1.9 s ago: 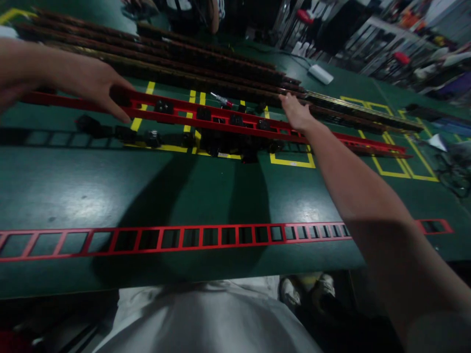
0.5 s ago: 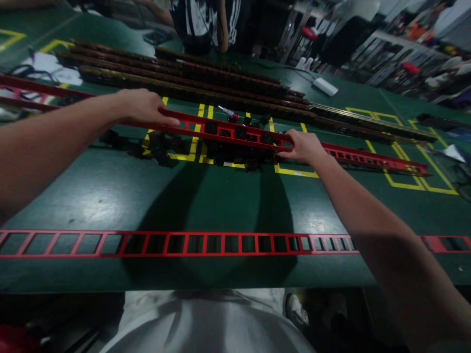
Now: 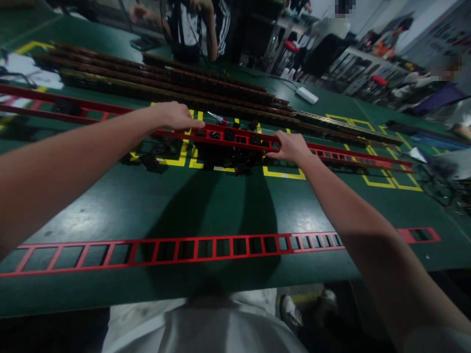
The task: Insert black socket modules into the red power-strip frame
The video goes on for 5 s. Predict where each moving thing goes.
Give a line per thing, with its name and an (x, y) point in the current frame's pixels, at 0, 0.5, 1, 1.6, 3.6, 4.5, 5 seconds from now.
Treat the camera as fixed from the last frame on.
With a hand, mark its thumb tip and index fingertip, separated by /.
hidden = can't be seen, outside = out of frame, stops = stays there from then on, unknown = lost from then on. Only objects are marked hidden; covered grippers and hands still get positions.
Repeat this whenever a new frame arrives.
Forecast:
long red power-strip frame: (217, 135) (217, 132) (226, 141) (207, 194) (222, 220) stops
left hand: (207, 126)/(187, 129) (232, 129)/(213, 123) (223, 129)/(196, 130) (192, 193)/(193, 199) (154, 132)/(149, 127) (193, 123)/(195, 121) (213, 186)/(215, 170)
right hand: (266, 154)/(272, 140) (269, 153)/(259, 136) (265, 162)/(266, 141) (264, 196)/(266, 199) (358, 147)/(352, 152) (256, 138)/(255, 134) (246, 169)/(246, 156)

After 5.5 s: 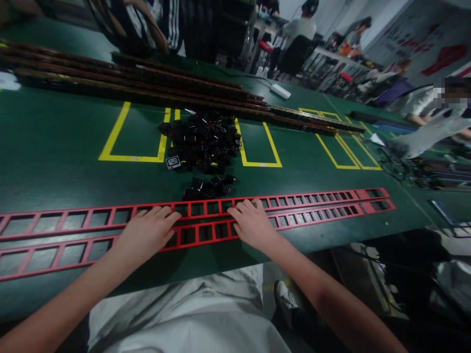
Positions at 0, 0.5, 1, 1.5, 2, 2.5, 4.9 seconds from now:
long red power-strip frame: (206, 208) (203, 188) (209, 182) (208, 179) (194, 179) (193, 179) (202, 178)
long red power-strip frame: (205, 233) (202, 205) (209, 198) (208, 194) (195, 195) (196, 196) (202, 195)
black socket module: hidden hidden hidden hidden (246, 163) (251, 162) (275, 169)
left hand: (170, 226)/(179, 220) (186, 196)/(187, 195) (195, 191)/(196, 190) (201, 189)/(204, 183) (185, 192)/(184, 186) (180, 191)/(182, 190) unknown
right hand: (236, 221)/(229, 213) (244, 194)/(239, 194) (248, 189)/(243, 189) (253, 182)/(247, 179) (239, 164)/(241, 160) (246, 165)/(254, 160) (267, 171)/(275, 162)

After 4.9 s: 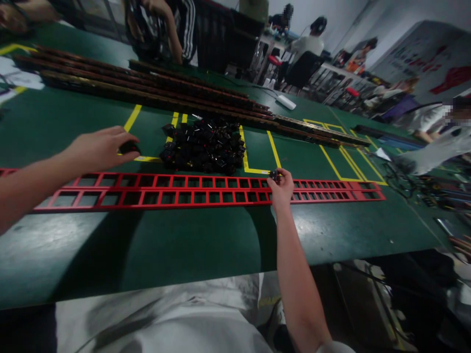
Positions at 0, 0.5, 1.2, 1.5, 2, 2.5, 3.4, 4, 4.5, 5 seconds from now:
long red power-strip frame: (202, 181) (203, 183) (203, 182) (203, 182) (203, 182) (202, 182) (198, 182) (201, 182) (192, 177) (191, 178)
long red power-strip frame: (201, 198) (201, 199) (203, 199) (203, 198) (202, 198) (202, 199) (199, 198) (202, 198) (193, 193) (190, 194)
black socket module: (275, 176) (270, 182) (266, 182) (265, 181) (266, 182) (268, 184) (259, 183) (259, 183) (259, 183) hidden
right hand: (268, 178)/(276, 169) (263, 184)/(268, 176) (264, 187)/(263, 177) (266, 187)/(263, 177) (267, 188)/(263, 178) (267, 184)/(264, 182) (234, 173)/(231, 169) (240, 193)/(234, 188) (223, 189)/(219, 187) (235, 171)/(231, 170)

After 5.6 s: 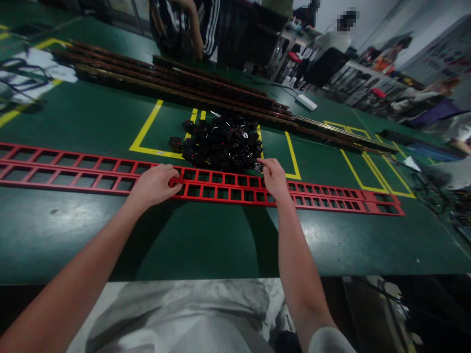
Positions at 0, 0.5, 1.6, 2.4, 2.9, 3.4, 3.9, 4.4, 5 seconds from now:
black socket module: (260, 166) (267, 168) (265, 169) (279, 176) (275, 181) stops
right hand: (264, 167)/(255, 161) (267, 175)/(265, 162) (261, 176)/(263, 163) (275, 176)/(280, 174) (272, 178)/(270, 179) (272, 177)/(270, 178) (273, 178)/(269, 180) (268, 176)/(269, 181) (278, 177)/(270, 177)

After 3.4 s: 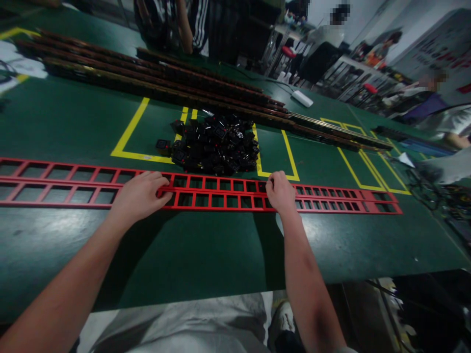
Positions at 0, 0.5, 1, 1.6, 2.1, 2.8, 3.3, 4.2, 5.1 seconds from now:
right hand: (270, 180)/(267, 181) (270, 181)/(267, 183) (266, 179)/(266, 184) (276, 180)/(267, 180) (260, 171)/(255, 167) (250, 172)/(245, 168) (254, 176)/(249, 179) stops

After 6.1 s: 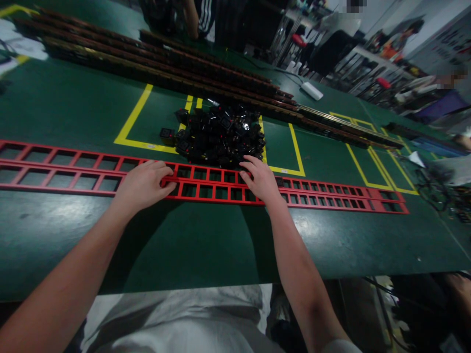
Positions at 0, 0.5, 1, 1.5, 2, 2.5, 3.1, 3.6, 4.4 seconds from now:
black socket module: (244, 164) (252, 167) (252, 168) (254, 167) (256, 171) (249, 174) (248, 176) stops
right hand: (242, 171)/(237, 164) (249, 168)/(245, 161) (250, 168)/(248, 161) (249, 168)/(254, 163) (245, 169)/(249, 166) (240, 176)/(243, 166) (240, 176)/(243, 172) (236, 170)/(242, 175) (241, 163)/(251, 175)

